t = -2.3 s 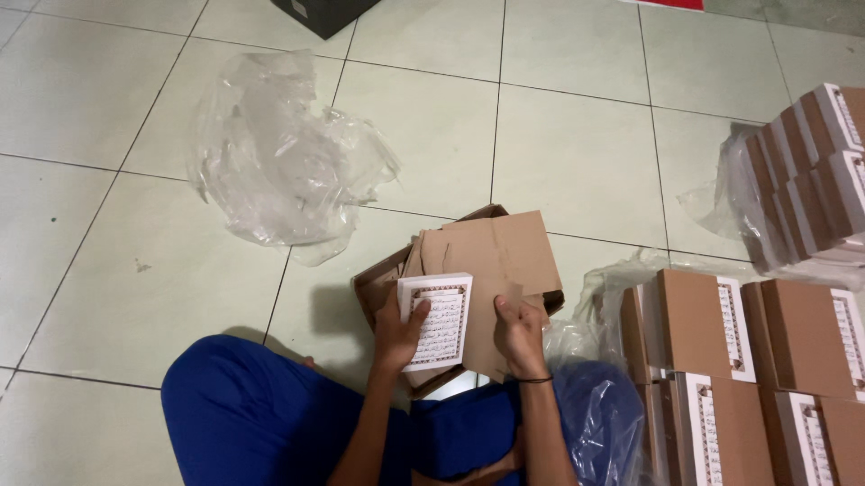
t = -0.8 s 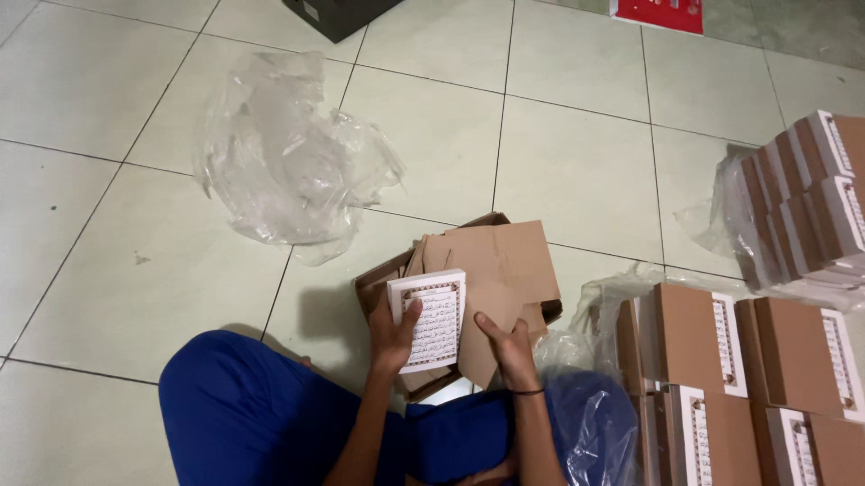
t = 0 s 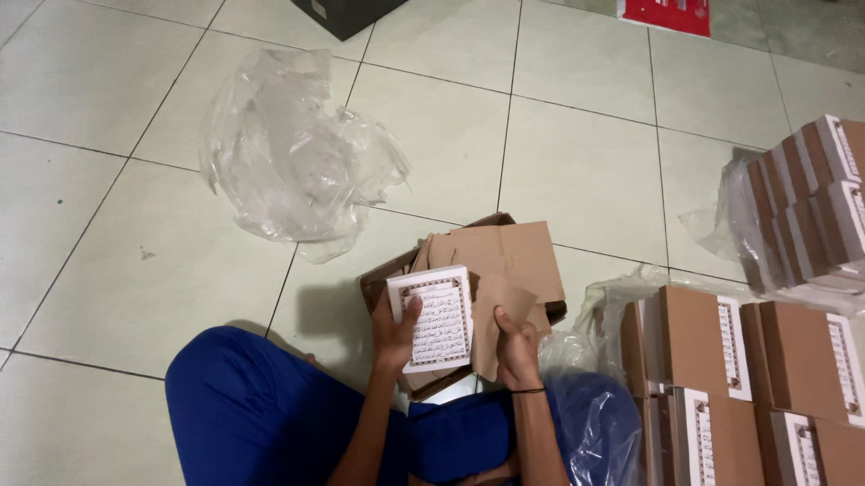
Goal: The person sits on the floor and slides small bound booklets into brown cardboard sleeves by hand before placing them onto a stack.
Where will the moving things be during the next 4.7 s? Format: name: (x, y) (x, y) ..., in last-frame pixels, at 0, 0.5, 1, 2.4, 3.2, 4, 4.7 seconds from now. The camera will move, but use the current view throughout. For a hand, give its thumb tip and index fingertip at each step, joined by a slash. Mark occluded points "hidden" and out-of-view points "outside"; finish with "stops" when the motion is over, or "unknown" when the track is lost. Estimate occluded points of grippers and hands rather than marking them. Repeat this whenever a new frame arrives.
white booklet with ornate border: (432, 319) (422, 312) (419, 310) (479, 363) (434, 329) (442, 328) (434, 325)
brown cardboard sleeve piece: (500, 324) (491, 305) (497, 304) hidden hidden hidden hidden
brown cardboard sleeve piece: hidden hidden hidden (489, 342) (450, 315) (489, 341) (491, 332)
left hand: (421, 295)/(414, 295) (408, 292)/(401, 287) (400, 293)/(394, 286) (480, 361)/(480, 348) (429, 304)/(424, 297) (441, 310)/(422, 294) (430, 306)/(416, 299)
right hand: (495, 299)/(493, 315) (480, 312)/(481, 326) (490, 307)/(489, 318) (505, 316)/(486, 317) (438, 333)/(466, 300) (503, 308)/(507, 334) (482, 320)/(488, 325)

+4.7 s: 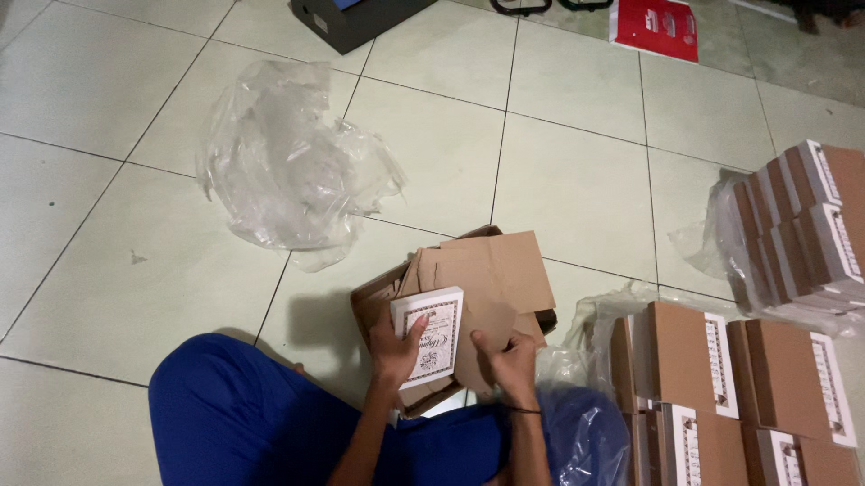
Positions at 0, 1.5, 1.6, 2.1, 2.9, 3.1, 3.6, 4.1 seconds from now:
white booklet with ornate border: (427, 336) (401, 331) (404, 331) (409, 332) (419, 337) (422, 339) (413, 337) (389, 316)
brown cardboard sleeve piece: (484, 344) (454, 305) (459, 305) (468, 301) (480, 304) (492, 305) (514, 297) (470, 285)
left hand: (423, 317)/(409, 310) (386, 297)/(378, 300) (392, 300)/(383, 302) (396, 299)/(387, 302) (409, 305)/(399, 309) (413, 310)/(404, 311) (404, 313)/(394, 310) (367, 299)/(358, 299)
right hand: (475, 333)/(480, 337) (447, 332)/(456, 334) (448, 329)/(460, 322) (463, 325)/(463, 330) (476, 317)/(481, 322) (477, 319)/(479, 325) (505, 307)/(509, 325) (492, 326)/(520, 309)

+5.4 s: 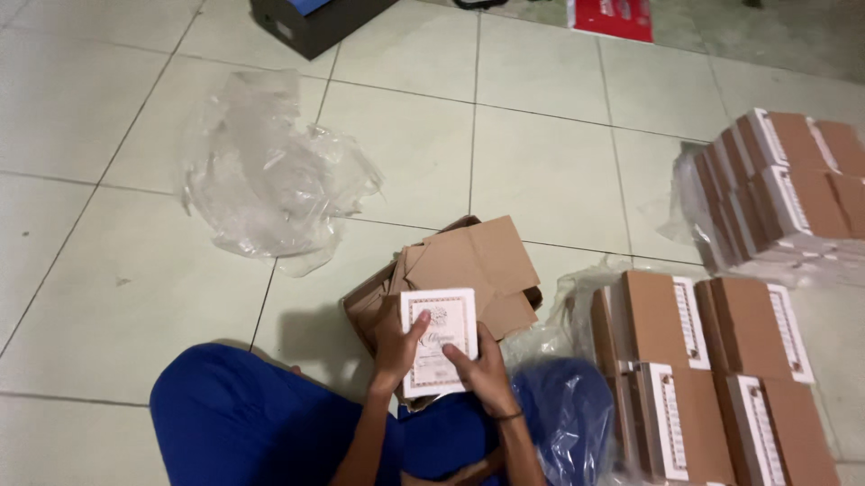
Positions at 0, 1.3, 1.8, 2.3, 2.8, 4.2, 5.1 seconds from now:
white booklet with ornate border: (439, 342) outside outside outside outside outside hidden
white booklet with ornate border: (669, 319) (669, 319) (673, 296) (379, 268) (409, 302) (424, 297) (393, 313)
brown cardboard sleeve piece: hidden hidden hidden hidden hidden (437, 332) (454, 314)
brown cardboard sleeve piece: (657, 317) (657, 317) (665, 290) (371, 272) (397, 301) hidden hidden
left hand: (428, 313)/(425, 308) (599, 428)/(602, 428) (447, 329)/(442, 331) (388, 318)/(383, 288) (409, 282)/(379, 264) (431, 299)/(418, 287) (393, 297)/(382, 281)
right hand: (448, 347)/(457, 325) (639, 361)/(690, 344) (670, 338)/(676, 338) (390, 328)/(390, 299) (421, 303)/(420, 312) (455, 303)/(451, 327) (456, 295)/(451, 305)

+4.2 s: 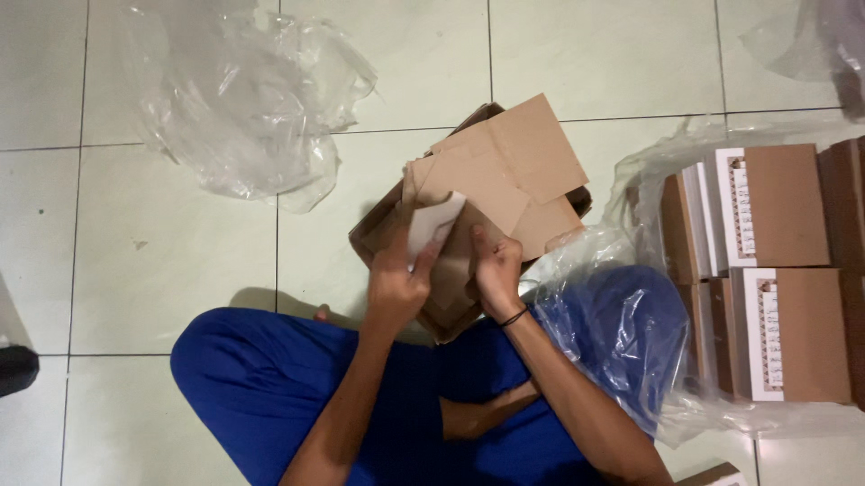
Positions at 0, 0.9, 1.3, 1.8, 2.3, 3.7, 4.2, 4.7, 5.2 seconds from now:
white booklet with ornate border: (432, 232) (401, 253) (396, 254) (378, 254) (376, 254) (445, 286) (438, 275) (422, 264) (419, 268)
brown cardboard sleeve piece: (461, 263) (476, 241) (469, 236) (463, 224) (463, 222) hidden hidden hidden hidden
brown cardboard sleeve piece: hidden hidden hidden hidden hidden (466, 276) (455, 270) (460, 256) (478, 271)
left hand: (438, 237)/(421, 223) (396, 237)/(380, 218) (389, 231)/(381, 223) (370, 229)/(361, 237) (367, 229)/(358, 237) (436, 324)/(451, 302) (419, 247)/(423, 248) (413, 243)/(411, 238) (404, 231)/(400, 229)
right hand: (479, 225)/(476, 255) (476, 218)/(472, 231) (464, 222)/(463, 240) (445, 235)/(452, 249) (446, 230)/(444, 248) (482, 234)/(458, 232) (453, 260)/(466, 223) (462, 259)/(458, 245) (479, 218)/(484, 246)

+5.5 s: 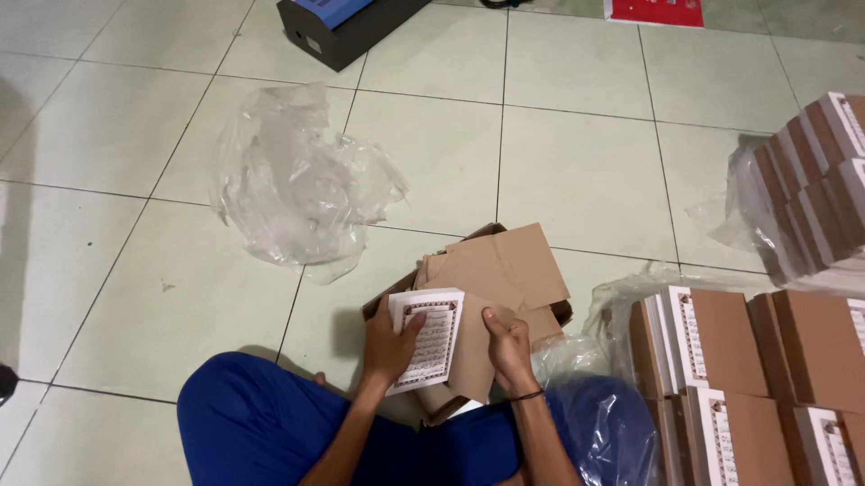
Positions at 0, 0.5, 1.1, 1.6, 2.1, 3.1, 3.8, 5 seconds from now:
white booklet with ornate border: (424, 339) (419, 333) (412, 328) (404, 325) (395, 319) (386, 309) (377, 306) (430, 327)
brown cardboard sleeve piece: (477, 347) (474, 346) (477, 329) (479, 324) (464, 302) (485, 299) (460, 307) (460, 307)
left hand: (424, 315)/(408, 302) (412, 306)/(400, 301) (407, 303)/(395, 303) (396, 300)/(386, 299) (385, 295)/(374, 299) (369, 292)/(359, 291) (363, 288)/(352, 291) (422, 310)/(404, 306)
right hand: (481, 305)/(481, 321) (484, 305)/(478, 317) (472, 320)/(469, 322) (477, 316)/(475, 317) (462, 323)/(471, 344) (477, 316)/(493, 346) (478, 314)/(483, 299) (442, 337)/(450, 329)

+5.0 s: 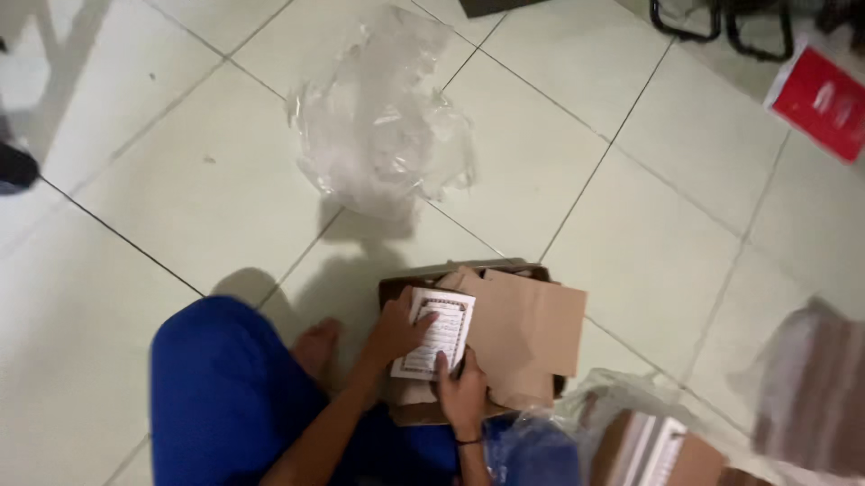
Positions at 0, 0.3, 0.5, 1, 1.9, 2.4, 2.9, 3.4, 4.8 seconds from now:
white booklet with ornate border: (434, 333) (417, 338) (409, 341) (383, 346) (391, 340) (393, 333) (410, 351) outside outside
left hand: (433, 314)/(418, 298) (413, 318)/(396, 303) (409, 321)/(387, 293) (374, 323)/(351, 298) (382, 317)/(359, 295) (387, 313)/(361, 290) (396, 337)/(370, 305) outside/(480, 468) outside
right hand: (441, 352)/(451, 344) (430, 349)/(439, 358) (410, 356)/(432, 361) (385, 362)/(406, 361) (404, 351)/(424, 347) (403, 354)/(424, 353) (425, 367)/(444, 360) outside outside

